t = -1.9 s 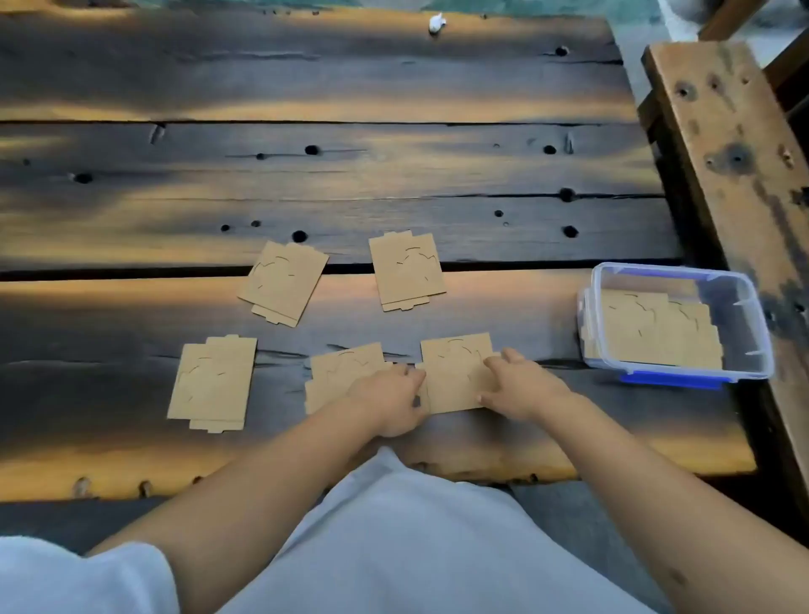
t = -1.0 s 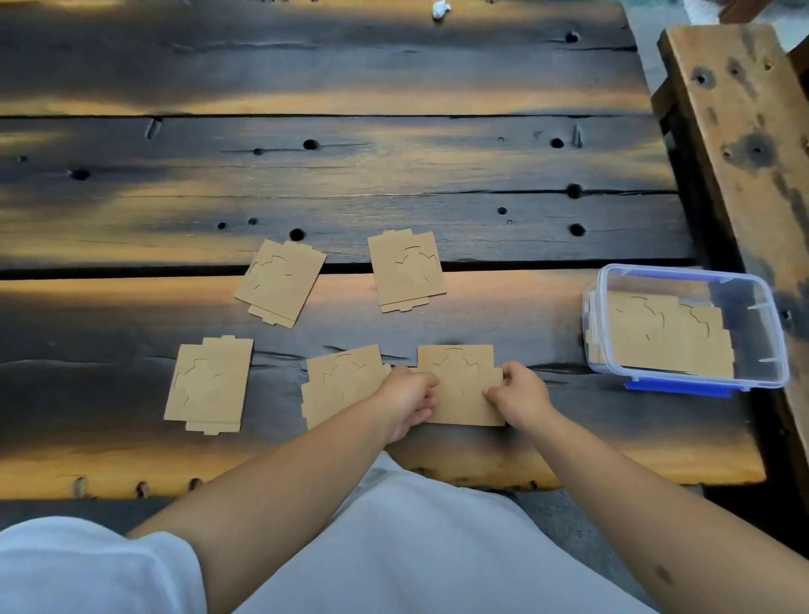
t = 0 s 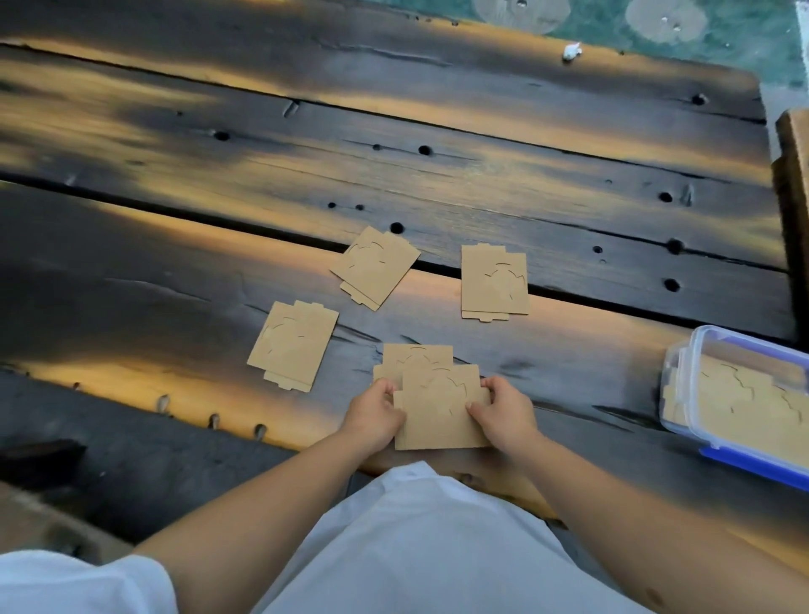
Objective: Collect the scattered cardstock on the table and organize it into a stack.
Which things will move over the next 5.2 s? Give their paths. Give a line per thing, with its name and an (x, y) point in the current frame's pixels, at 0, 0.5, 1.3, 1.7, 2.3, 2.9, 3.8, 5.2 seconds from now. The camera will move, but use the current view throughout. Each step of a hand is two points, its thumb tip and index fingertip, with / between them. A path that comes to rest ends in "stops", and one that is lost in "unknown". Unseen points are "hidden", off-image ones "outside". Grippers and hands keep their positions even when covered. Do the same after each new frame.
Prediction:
brown die-cut cardstock piece: (441, 406) (419, 386) (420, 389) (421, 391) (394, 294) (375, 272) (376, 350) (341, 357)
left hand: (401, 414)/(404, 402) (383, 391)/(381, 372) (392, 402)/(378, 377) (393, 395)/(382, 380) (375, 312)/(367, 305) (367, 287)/(349, 281) (347, 349)/(336, 327) (318, 341)/(308, 335)
right hand: (472, 400)/(475, 386) (446, 391)/(454, 372) (434, 387)/(454, 371) (437, 392)/(450, 371) (409, 284)/(422, 260) (391, 260)/(402, 242) (392, 352)/(408, 327) (356, 354)/(370, 342)

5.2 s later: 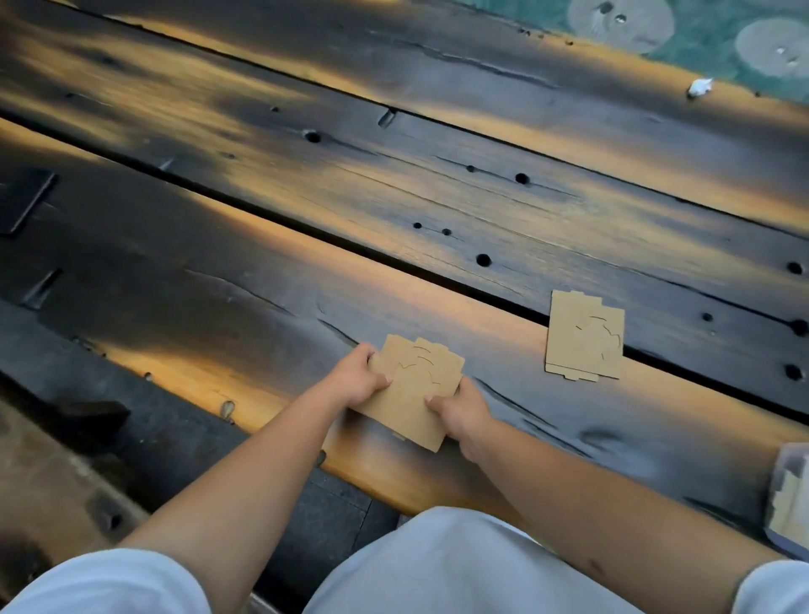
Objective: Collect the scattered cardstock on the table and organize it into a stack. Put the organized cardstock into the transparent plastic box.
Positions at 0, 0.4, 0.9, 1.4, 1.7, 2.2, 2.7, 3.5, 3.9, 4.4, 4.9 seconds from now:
brown die-cut cardstock piece: (411, 395) (501, 404) (589, 361) (584, 352) (590, 367) (578, 433) (583, 446) stops
brown die-cut cardstock piece: hidden hidden hidden hidden hidden hidden hidden hidden (606, 429) (631, 438) (628, 425)
left hand: (390, 375)/(379, 366) (483, 390)/(472, 372) (571, 351)/(552, 335) (564, 338)/(552, 319) (572, 355)/(569, 328) (545, 425)/(554, 401) (546, 438)/(562, 413) (542, 439)/(558, 420) (543, 438)/(558, 417) (541, 438)/(558, 419) (550, 441)/(566, 419)
right hand: (427, 395)/(441, 381) (523, 409)/(538, 399) (609, 366)/(628, 358) (603, 352)/(626, 339) (611, 371)/(629, 346) (602, 449)/(611, 430) (600, 459)/(610, 449) (597, 471)/(608, 440) (652, 451)/(652, 450) (686, 462)/(692, 458) (692, 454)/(697, 447)

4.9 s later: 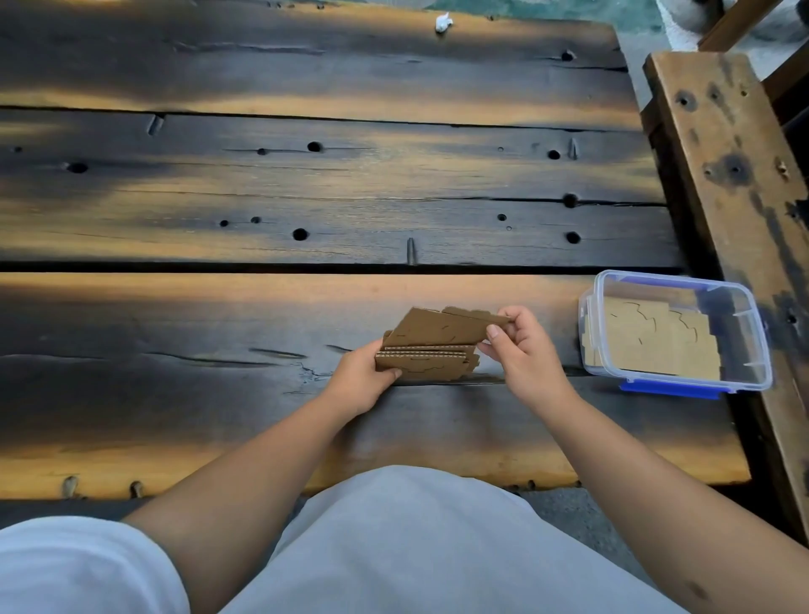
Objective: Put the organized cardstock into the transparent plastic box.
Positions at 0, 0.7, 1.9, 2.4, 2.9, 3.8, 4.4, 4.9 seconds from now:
brown die-cut cardstock piece: (423, 365) (406, 362) (421, 358) (422, 357) (425, 358) (423, 363) (420, 368) (395, 358)
brown die-cut cardstock piece: (449, 329) (487, 329) (449, 373) (452, 375) hidden hidden hidden hidden
brown die-cut cardstock piece: hidden hidden hidden hidden hidden (431, 345) (457, 325) hidden
left hand: (398, 371)/(406, 346) (395, 367)/(404, 350) (393, 368)/(407, 349) (391, 370)/(408, 349) (390, 385)/(409, 345) (395, 372)/(400, 353) (394, 374)/(383, 369) (394, 369)/(372, 345)
right hand: (488, 331)/(486, 324) (524, 348)/(521, 327) (475, 382)/(479, 380) (478, 382)/(483, 378) (445, 370)/(460, 354) (452, 364)/(450, 356) (481, 308)/(469, 304) (401, 337)/(391, 334)

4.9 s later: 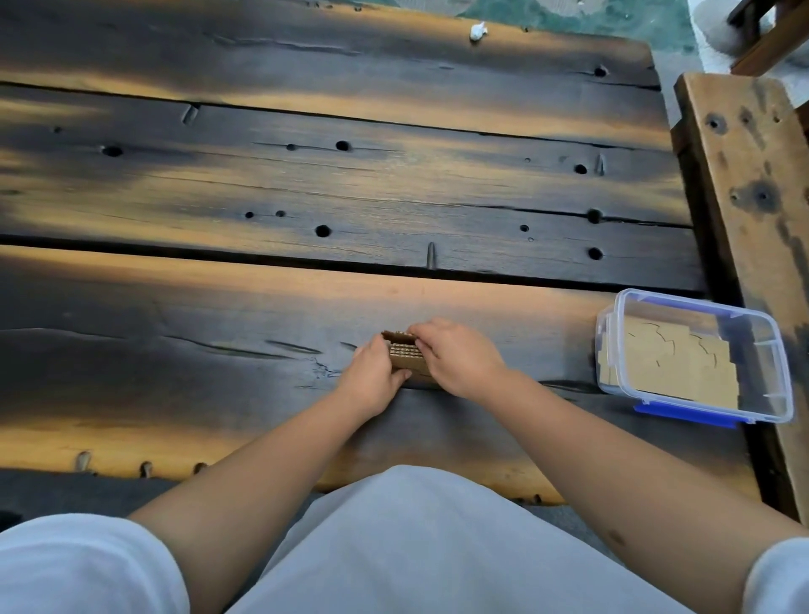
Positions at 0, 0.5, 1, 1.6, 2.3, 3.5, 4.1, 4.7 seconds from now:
brown die-cut cardstock piece: (410, 361) (406, 356) (436, 366) (434, 369) (409, 409) (597, 408) (700, 351) (673, 365)
left hand: (408, 371)/(387, 346) (407, 370)/(401, 338) (407, 367)/(399, 354) (402, 372)/(402, 351) (377, 410)/(368, 394) (567, 402)/(548, 386) (670, 347)/(650, 326) (644, 364)/(626, 342)
right hand: (419, 340)/(408, 337) (419, 366)/(411, 344) (453, 394)/(482, 345) (463, 378)/(478, 380) (437, 417)/(447, 397) (630, 427)/(634, 409) (725, 363)/(730, 348) (695, 375)/(706, 366)

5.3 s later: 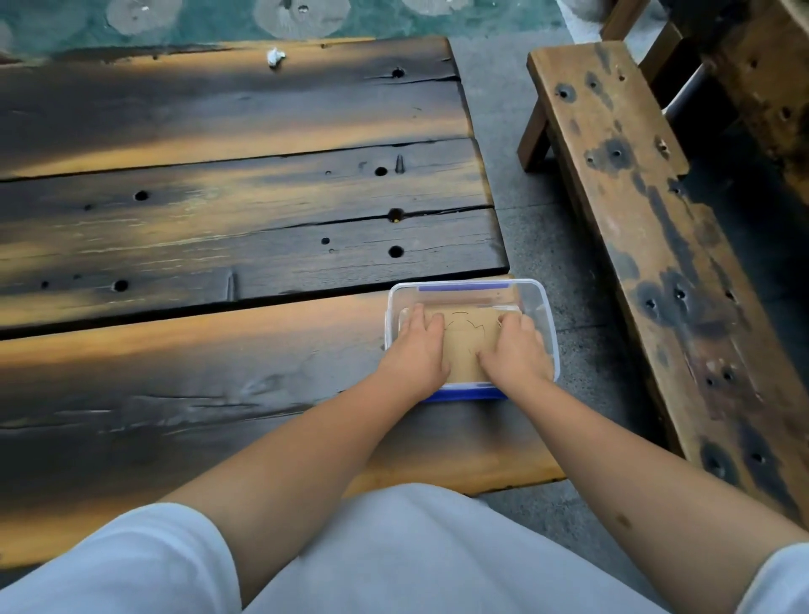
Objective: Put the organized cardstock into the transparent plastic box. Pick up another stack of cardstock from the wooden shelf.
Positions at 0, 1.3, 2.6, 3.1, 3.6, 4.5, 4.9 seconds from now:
left hand: (440, 360)/(435, 323) (233, 401)/(205, 300) outside outside outside unknown
right hand: (481, 350)/(502, 327) (274, 418)/(337, 311) outside outside outside unknown

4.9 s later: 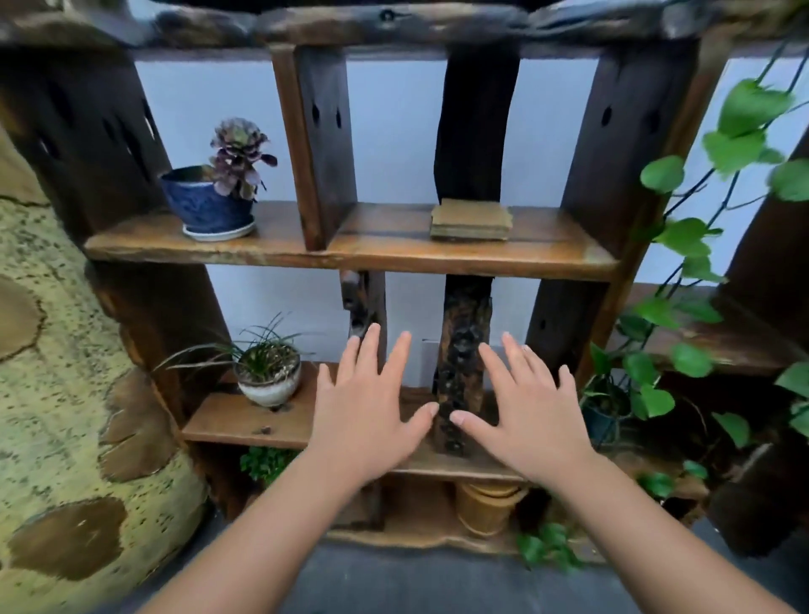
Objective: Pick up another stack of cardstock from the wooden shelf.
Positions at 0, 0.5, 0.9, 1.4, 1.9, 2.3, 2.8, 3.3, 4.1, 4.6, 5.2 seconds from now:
thick stack of brown cardstock: (470, 220) (470, 220) (470, 220) (472, 216) (472, 216) (471, 213) (467, 210) (462, 196) (459, 198) (441, 234) (424, 345)
left hand: (434, 401)/(404, 327) (437, 264)/(419, 204) (449, 217)/(429, 190) (447, 205)/(443, 204) (445, 207)/(443, 195) (445, 208)/(441, 193) (445, 209)/(433, 183) (443, 209)/(431, 173) (439, 200)/(422, 181) (413, 233)/(402, 219) (392, 349)/(392, 337)
right hand: (452, 406)/(481, 340) (453, 277)/(482, 222) (469, 225)/(494, 200) (492, 212)/(507, 209) (488, 216)/(497, 215) (475, 211)/(485, 216) (471, 211)/(493, 206) (466, 213)/(488, 161) (473, 204)/(490, 186) (459, 240)/(473, 222) (444, 357)/(451, 338)

